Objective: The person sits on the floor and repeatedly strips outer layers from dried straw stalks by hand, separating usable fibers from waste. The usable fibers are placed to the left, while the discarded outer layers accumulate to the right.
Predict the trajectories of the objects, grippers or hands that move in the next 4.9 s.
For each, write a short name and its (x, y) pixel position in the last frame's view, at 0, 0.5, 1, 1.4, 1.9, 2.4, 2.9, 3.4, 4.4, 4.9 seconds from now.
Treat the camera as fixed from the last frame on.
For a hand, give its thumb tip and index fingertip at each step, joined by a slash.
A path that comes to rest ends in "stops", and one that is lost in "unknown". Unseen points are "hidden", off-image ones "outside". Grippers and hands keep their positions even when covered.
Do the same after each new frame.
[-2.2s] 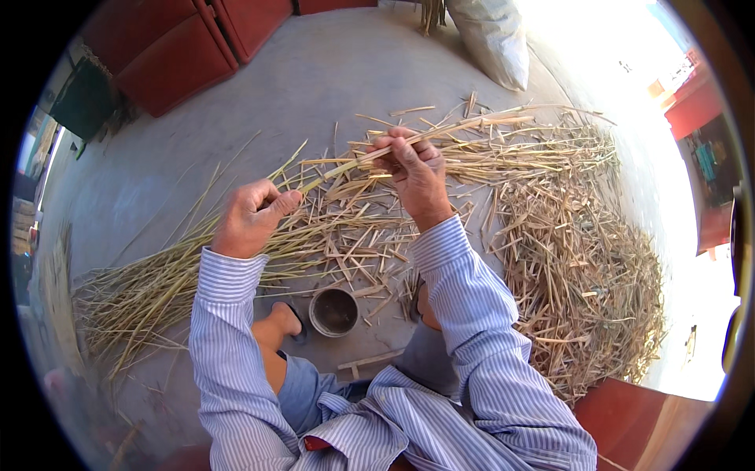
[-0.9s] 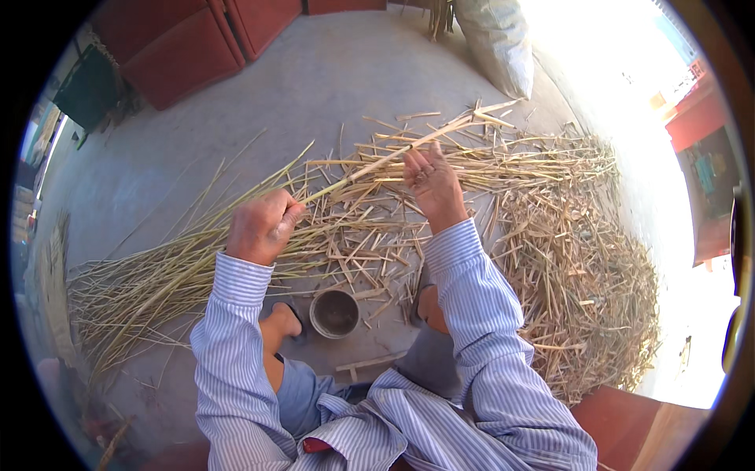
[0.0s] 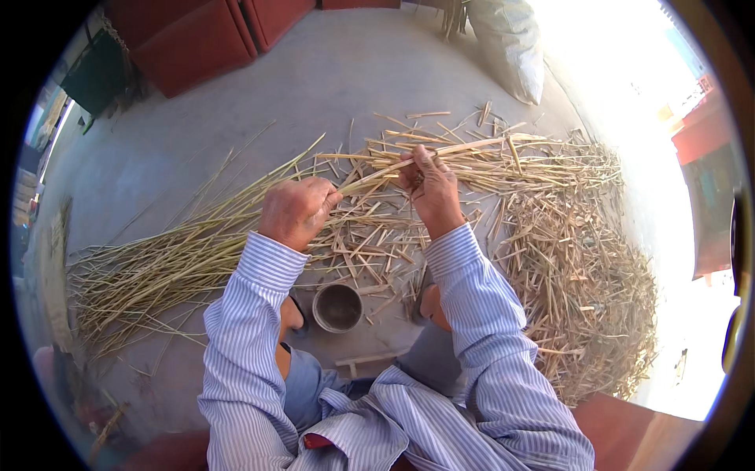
thin dried straw stalk: (368, 179) (372, 179) (369, 176) (378, 170) (372, 169) (384, 171) (379, 180) (379, 186) (275, 188) hidden
left hand: (335, 200)/(325, 194) (345, 198)/(333, 194) (340, 192)/(329, 191) (360, 185)/(346, 184) (323, 192)/(313, 190) (333, 198)/(320, 196) (315, 206)/(304, 204) (321, 209)/(308, 208) (329, 184)/(323, 180) (307, 234)/(305, 227)
right hand: (448, 144)/(439, 147) (403, 157)/(395, 160) (446, 144)/(438, 152) (417, 149)/(408, 145) (495, 145)/(486, 149) (479, 144)/(471, 144) (559, 184)/(548, 181) (513, 156)/(506, 159) (500, 168)/(494, 170) (314, 198)/(311, 202)

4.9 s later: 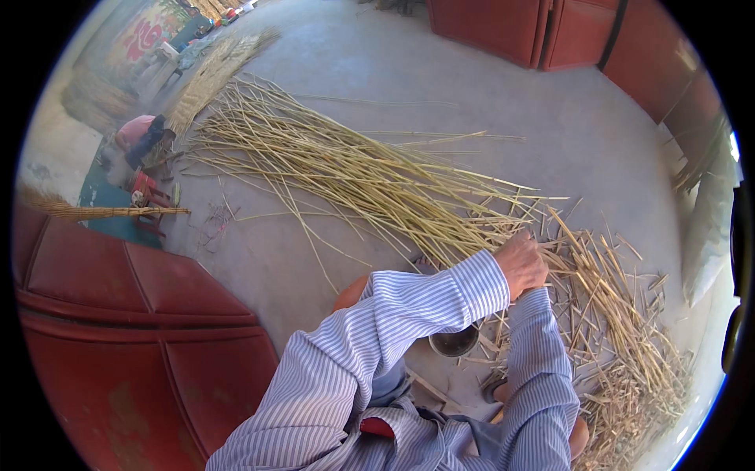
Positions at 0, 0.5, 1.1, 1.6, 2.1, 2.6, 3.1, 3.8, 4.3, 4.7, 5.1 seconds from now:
long thick yellow straw stalk: hidden (602, 290) (602, 290) (602, 290) (595, 320) (588, 309) (594, 289) (584, 280) (584, 277) (583, 275) (579, 262)
left hand: (521, 277)/(525, 271) (508, 296)/(512, 282) (512, 307)/(523, 290) (529, 313)/(539, 297) (539, 310)/(553, 295) (595, 302)/(602, 292) (596, 265)/(597, 258) (616, 300)/(618, 287) (611, 287)/(601, 271) (609, 295)/(601, 280) (597, 274)/(596, 259)
right hand: (527, 240)/(520, 240) (520, 267)/(524, 263) (571, 380)/(577, 373) (592, 337)/(600, 330) (603, 327)/(605, 323) (612, 337)/(616, 328) (627, 326)/(618, 323) (625, 313)/(619, 309) (628, 313)/(620, 305) (629, 311)/(621, 306) (647, 337)/(644, 329)

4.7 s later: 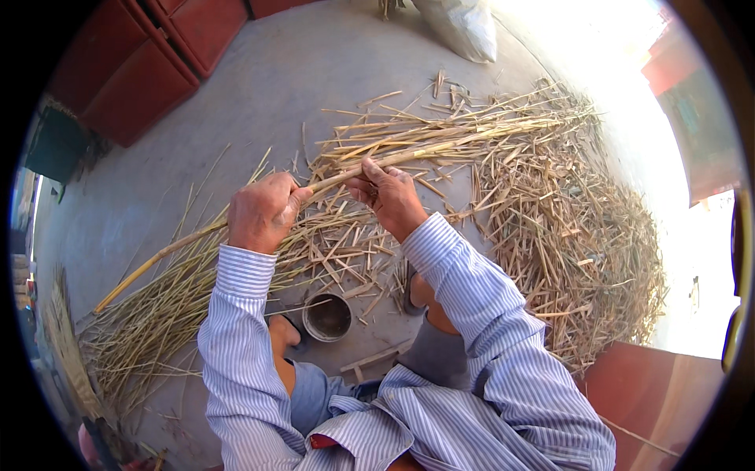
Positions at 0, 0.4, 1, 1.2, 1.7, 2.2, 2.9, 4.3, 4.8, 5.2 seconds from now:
long thick yellow straw stalk: (330, 181) (316, 180) (309, 191) (315, 182) (313, 182) (291, 179) (294, 180) (296, 194) (274, 203) (245, 206)
left hand: (309, 193)/(290, 195) (272, 203)/(256, 199) (292, 173)/(276, 171) (315, 191)/(302, 187) (299, 192)/(289, 190) (249, 196)/(239, 195) (250, 178)/(240, 178) (298, 198)/(280, 191) (276, 206)/(262, 209) (232, 223)/(217, 222)
right hand: (368, 160)/(359, 166) (427, 142)/(414, 144) (398, 139)/(385, 150) (398, 135)/(381, 144) (412, 137)/(402, 145) (458, 140)/(447, 140) (424, 128)/(417, 132) (391, 132)/(384, 142) (394, 128)/(383, 126) (442, 116)/(434, 123)

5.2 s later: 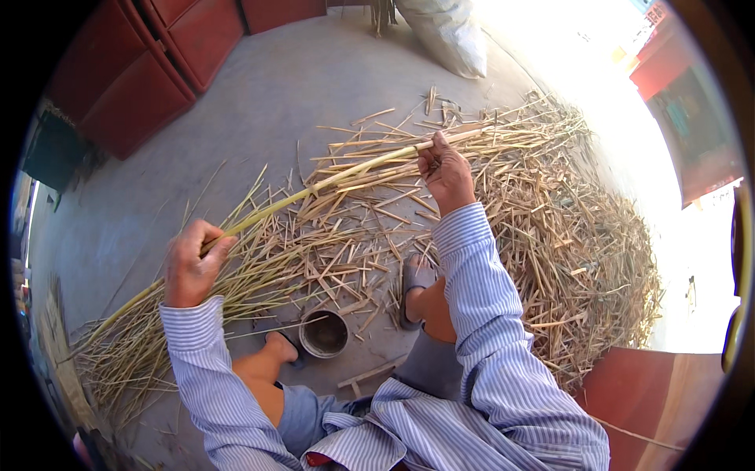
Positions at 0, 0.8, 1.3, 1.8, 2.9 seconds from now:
long thick yellow straw stalk: (248, 223) (266, 227) (266, 228) (260, 227) (184, 281)
left hand: (235, 239)/(220, 238) (277, 221)/(265, 225) (274, 233)/(258, 233) (258, 235)/(247, 230) (235, 254)/(224, 252)
right hand: (437, 135)/(428, 142) (398, 145)/(383, 143) (387, 146)/(379, 156) (406, 140)/(398, 145) (369, 241)/(371, 249)

